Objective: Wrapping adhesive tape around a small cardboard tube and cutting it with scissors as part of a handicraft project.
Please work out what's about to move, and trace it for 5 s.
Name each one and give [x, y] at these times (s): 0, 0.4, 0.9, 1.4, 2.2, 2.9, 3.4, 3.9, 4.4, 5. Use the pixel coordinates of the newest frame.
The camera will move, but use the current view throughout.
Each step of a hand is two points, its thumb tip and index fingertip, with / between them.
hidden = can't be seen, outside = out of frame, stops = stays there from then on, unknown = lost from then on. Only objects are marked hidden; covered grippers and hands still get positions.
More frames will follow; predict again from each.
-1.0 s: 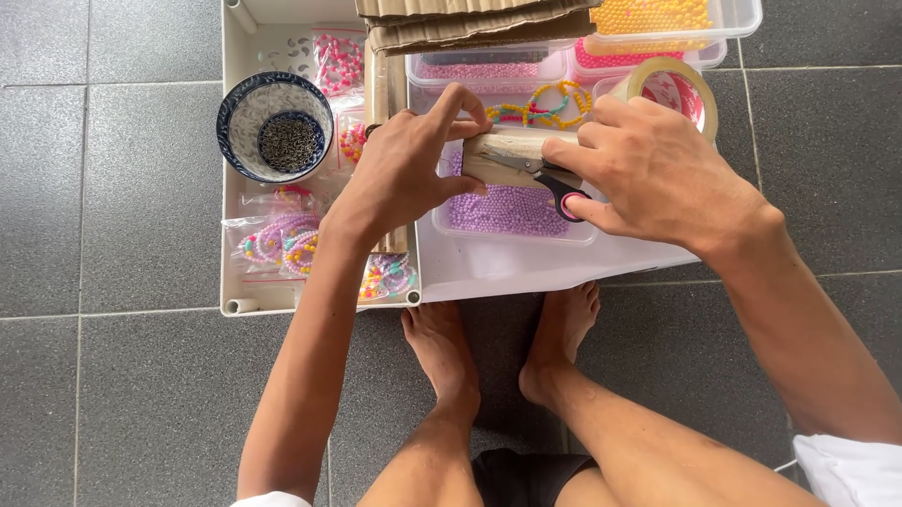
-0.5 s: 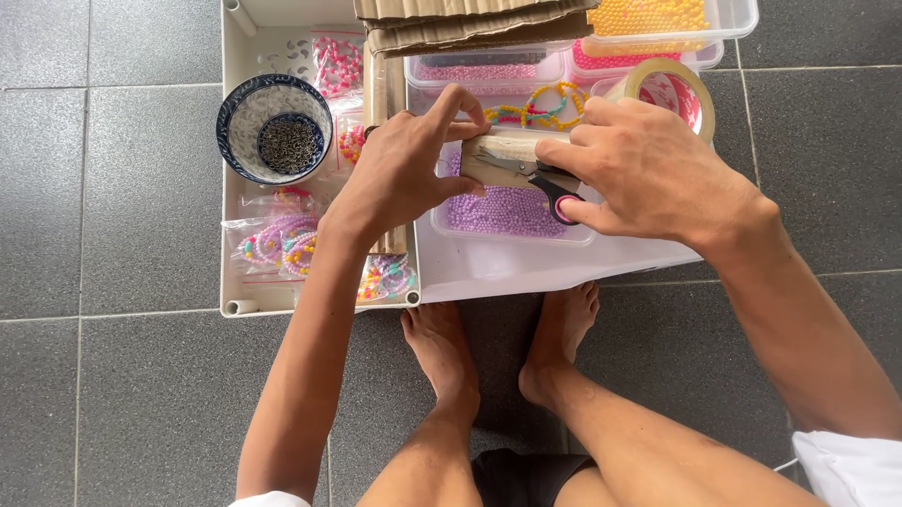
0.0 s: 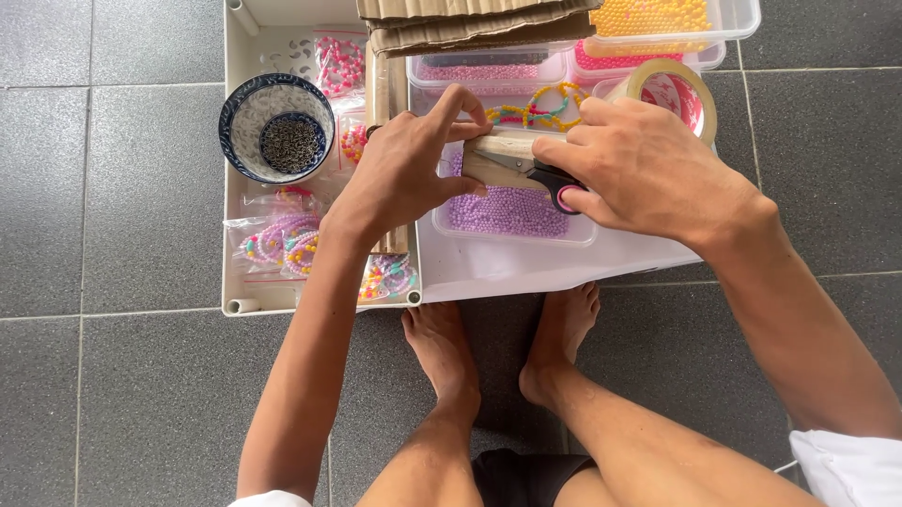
small cardboard tube: [513, 158] [514, 156] [516, 157] [513, 144] [498, 142] [507, 132] [502, 138] [499, 148] stops
black and pink scissors: [536, 170] [526, 176] [565, 149] [554, 158] [566, 164] [559, 150] [557, 148] [565, 159] stops
left hand: [474, 199]/[473, 121] [476, 200]/[473, 123] [482, 199]/[474, 130] [510, 195]/[506, 94] [470, 162]/[501, 97] [511, 175]/[503, 103] [512, 172]/[511, 112] [512, 178]/[516, 124] stops
right hand: [563, 195]/[550, 151] [549, 200]/[536, 153] [593, 170]/[582, 126] [570, 184]/[576, 144] [595, 189]/[593, 138] [580, 181]/[585, 130] [585, 188]/[586, 135] [589, 194]/[583, 134] [594, 183]/[593, 152] [584, 191]/[582, 150]

